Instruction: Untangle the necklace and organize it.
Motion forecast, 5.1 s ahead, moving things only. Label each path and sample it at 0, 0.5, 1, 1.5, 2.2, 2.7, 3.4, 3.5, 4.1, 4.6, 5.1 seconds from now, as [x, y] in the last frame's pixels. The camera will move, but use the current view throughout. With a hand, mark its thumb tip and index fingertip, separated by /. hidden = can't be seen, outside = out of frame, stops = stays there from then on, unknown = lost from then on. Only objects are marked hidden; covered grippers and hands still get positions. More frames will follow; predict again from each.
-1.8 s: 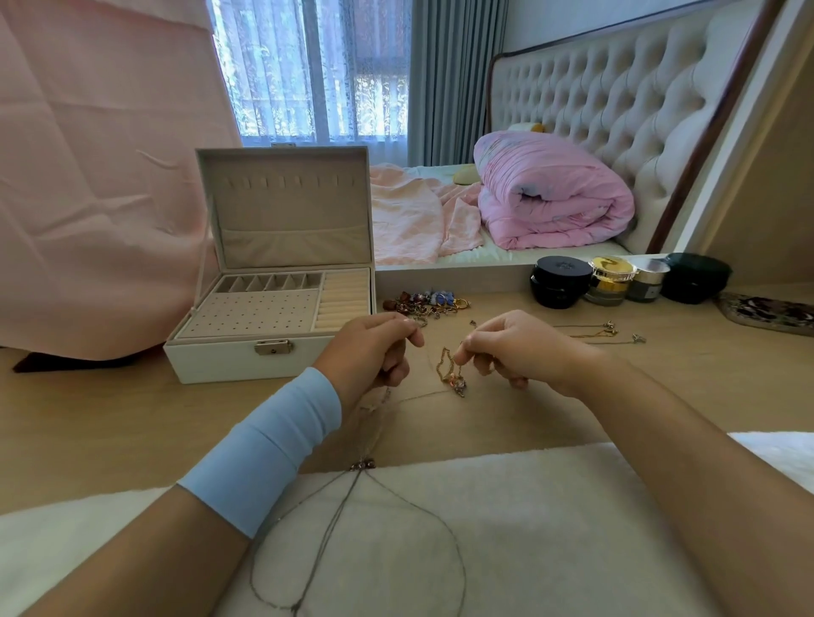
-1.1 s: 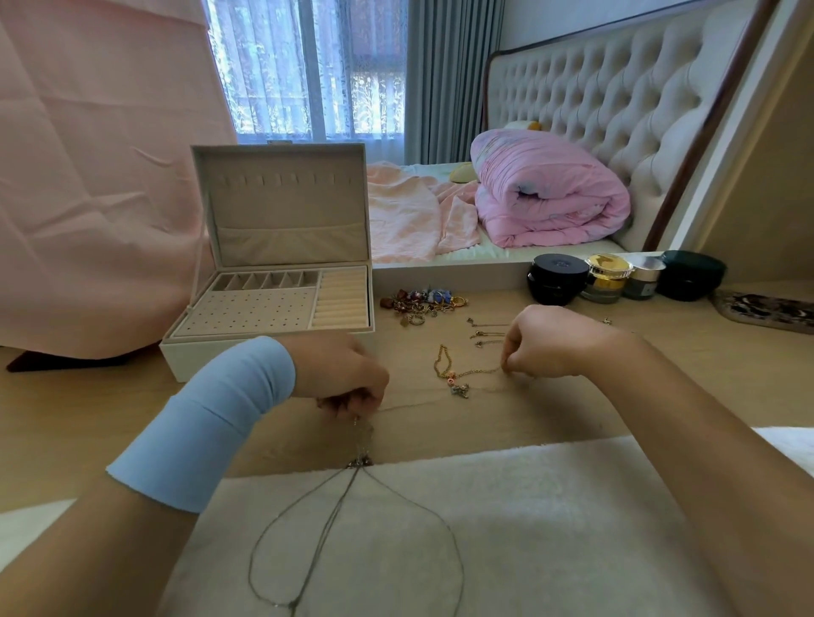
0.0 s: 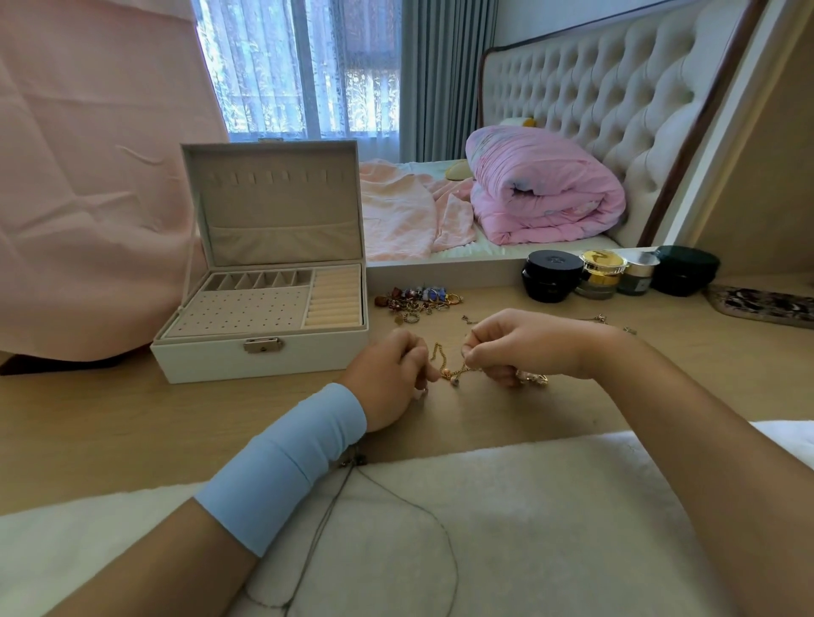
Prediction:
thick gold chain necklace: [455, 373] [465, 369] [491, 375] [471, 372] [487, 348] [520, 254] [551, 357] [553, 360] [562, 357] [564, 349] [587, 347]
left hand: [424, 345]/[433, 358] [432, 372]/[435, 375] [463, 330]/[459, 351] [459, 257]/[460, 275] [438, 227]/[444, 243] [514, 120]/[522, 130] [479, 335]/[473, 348] [479, 342]/[472, 349] [532, 391]/[504, 347] [537, 359]/[513, 315] [374, 379]/[392, 381]
right hand: [463, 360]/[473, 373] [464, 346]/[476, 362] [482, 308]/[486, 322] [480, 345]/[467, 345] [500, 328]/[489, 347] [507, 279]/[493, 298] [626, 347]/[624, 350] [627, 347]/[620, 349] [590, 375]/[605, 335] [589, 363]/[600, 312] [420, 379]/[402, 374]

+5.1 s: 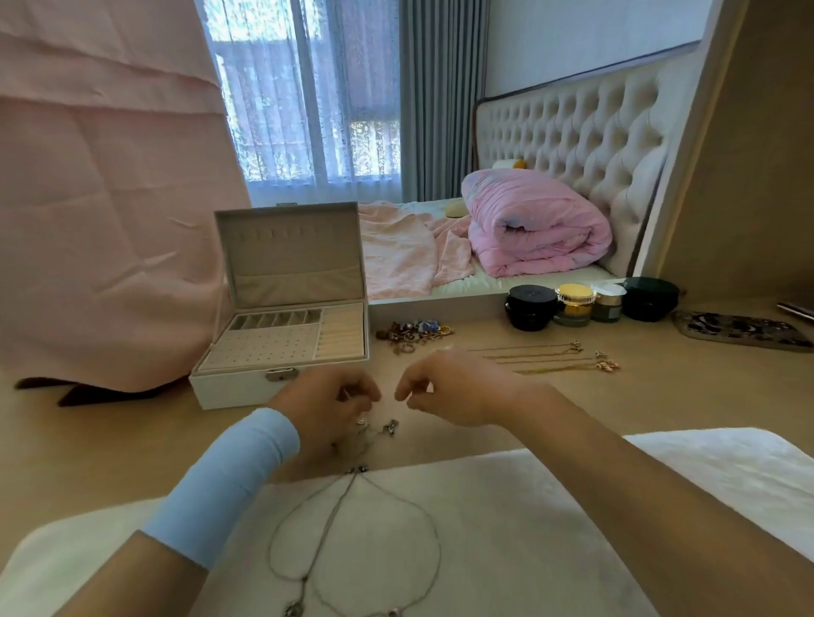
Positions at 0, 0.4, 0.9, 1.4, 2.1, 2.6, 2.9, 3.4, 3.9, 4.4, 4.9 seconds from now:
fine silver necklace with small pendant: [382, 434] [363, 436] [369, 434] [365, 437] [381, 403] [382, 414] [375, 392] [381, 366] [440, 369] [509, 351] [538, 357]
fine rose-gold necklace: [361, 430] [347, 427] [345, 435] [326, 438] [327, 444] [321, 436] stops
left hand: [368, 399]/[383, 401] [343, 431]/[349, 421] [348, 411]/[347, 412] [322, 391]/[316, 402] [314, 410]/[313, 416] [381, 376]/[388, 382] [339, 353]/[328, 374] [321, 338]/[336, 336] [426, 310]/[439, 309] [554, 270]/[558, 275] [486, 310]/[478, 305]
right hand: [406, 398]/[392, 395] [386, 422]/[380, 420] [396, 416]/[391, 415] [392, 416]/[393, 420] [406, 323]/[405, 332] [385, 318]/[384, 328] [414, 330]/[404, 327] [435, 343]/[423, 342] [498, 375]/[478, 384] [531, 338]/[504, 309] [545, 331]/[526, 345]

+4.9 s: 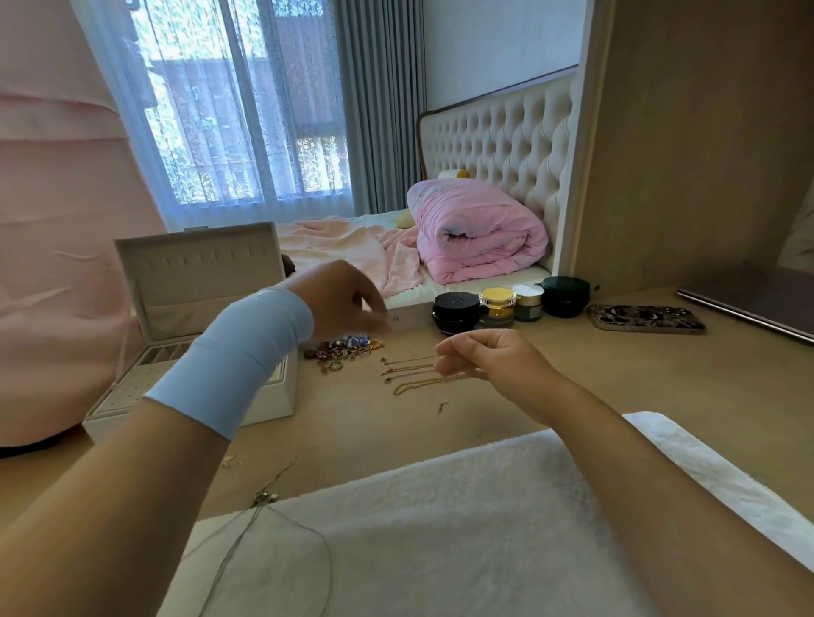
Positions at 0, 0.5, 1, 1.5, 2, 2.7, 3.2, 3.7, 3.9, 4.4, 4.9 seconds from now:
fine silver necklace with small pendant: [440, 365] [433, 345] [428, 337] [452, 385] [465, 393] [476, 389] [459, 387] stops
fine rose-gold necklace: [230, 462] [230, 462] [230, 462] [230, 462] [230, 462] [230, 462] [245, 467] [260, 471] [244, 482] [241, 496] [249, 486]
silver necklace with flower pendant: [232, 553] [232, 553] [232, 553] [232, 553] [232, 553] [232, 553] [232, 553] [232, 553] [232, 553] [228, 572] [232, 574]
left hand: [393, 322]/[387, 317] [386, 280]/[402, 290] [398, 266]/[405, 265] [387, 379]/[394, 377] [401, 397]/[410, 377] [448, 425]/[431, 382] [350, 387]/[365, 368] [252, 456]/[264, 453] [239, 462]/[250, 454] [246, 488]/[249, 480] [245, 486]/[248, 479]
right hand: [455, 338]/[439, 353] [452, 339]/[430, 352] [446, 361]/[422, 372] [513, 377]/[503, 378] [547, 377]/[517, 351] [544, 401]/[524, 363] [482, 360]/[458, 330] [286, 456]/[264, 453] [282, 459]/[276, 460] [241, 497]/[257, 492] [260, 480]/[251, 480]

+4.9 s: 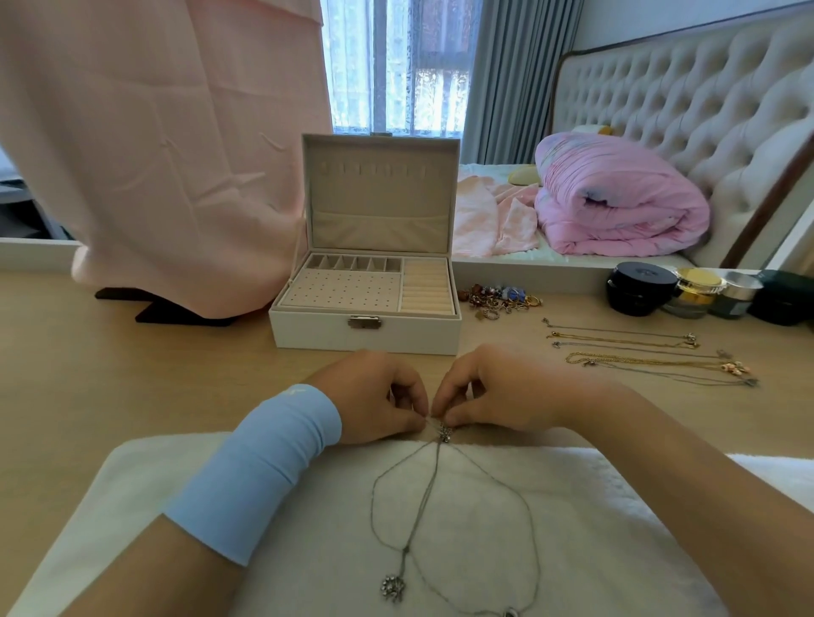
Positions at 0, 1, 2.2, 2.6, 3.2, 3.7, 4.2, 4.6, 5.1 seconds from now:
fine rose-gold necklace: [435, 421] [444, 391] [428, 393] [437, 376] [431, 378] [443, 392] [476, 414] [475, 410] [477, 385]
silver necklace with ring pendant: [527, 508] [525, 506] [524, 505] [524, 506] [497, 504] [492, 502] stops
left hand: [425, 418]/[426, 412] [441, 400]/[450, 402] [410, 322]/[410, 338] [402, 350]/[411, 340] [394, 311]/[404, 346] [395, 339]/[402, 348] [481, 410]/[463, 409] [465, 412]/[468, 406] [457, 390]/[462, 392]
right hand: [440, 417]/[431, 414] [454, 365]/[457, 383] [465, 314]/[456, 340] [472, 283]/[464, 321] [475, 302]/[472, 343] [501, 336]/[489, 344] [481, 423]/[479, 413] [487, 412]/[486, 409] [494, 387]/[477, 379]

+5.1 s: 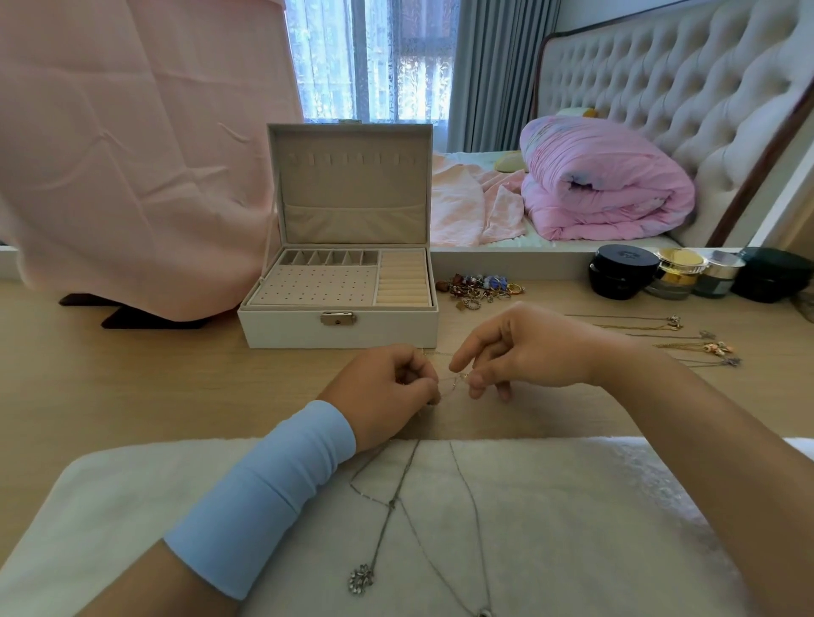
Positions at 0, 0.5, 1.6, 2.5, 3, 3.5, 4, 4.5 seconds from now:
fine rose-gold necklace: [455, 378] [456, 365] [454, 372] [452, 370] [451, 360] [446, 385] [444, 379] [446, 359]
silver necklace with flower pendant: [392, 501] [392, 498] [391, 498] [386, 490] [378, 482] [371, 477] stops
silver necklace with ring pendant: [473, 502] [471, 504] [451, 503] [451, 504] [451, 504] [429, 504] stops
left hand: [434, 384]/[438, 386] [431, 369]/[435, 379] [447, 367]/[444, 375] [421, 348]/[423, 359] [429, 351]/[443, 352] [434, 362]/[434, 378] [414, 358]/[409, 386] [401, 355]/[405, 381]
right hand: [471, 380]/[454, 371] [461, 371]/[453, 365] [439, 349]/[456, 372] [444, 354]/[441, 367] [443, 331]/[450, 355] [438, 366]/[460, 364] [448, 356]/[450, 370] [470, 303]/[464, 325]

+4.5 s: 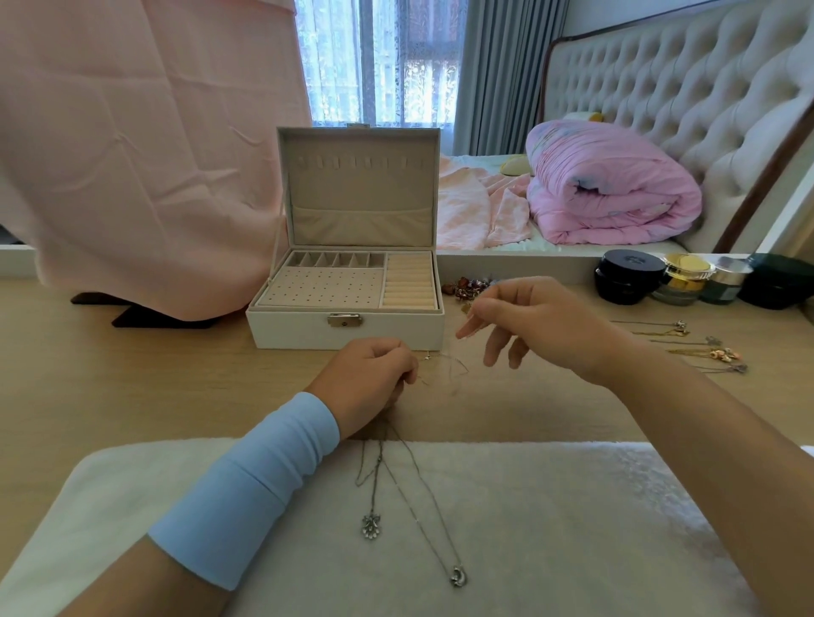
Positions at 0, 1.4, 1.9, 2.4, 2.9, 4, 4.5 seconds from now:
fine rose-gold necklace: [452, 361] [539, 386] [530, 384] [495, 359] [497, 359] [664, 390] [680, 389]
silver necklace with flower pendant: [376, 477] [365, 484] [373, 455] stops
left hand: [407, 357]/[411, 383] [406, 378]/[379, 405] [466, 349]/[459, 318] [501, 330]/[499, 332] [465, 308]/[467, 329] [601, 369]/[608, 368] [632, 400]/[624, 368]
right hand: [476, 306]/[470, 327] [467, 310]/[464, 317] [484, 329]/[456, 317] [490, 289]/[471, 261] [514, 337]/[493, 343] [734, 389]/[715, 390] [740, 421]/[725, 376]

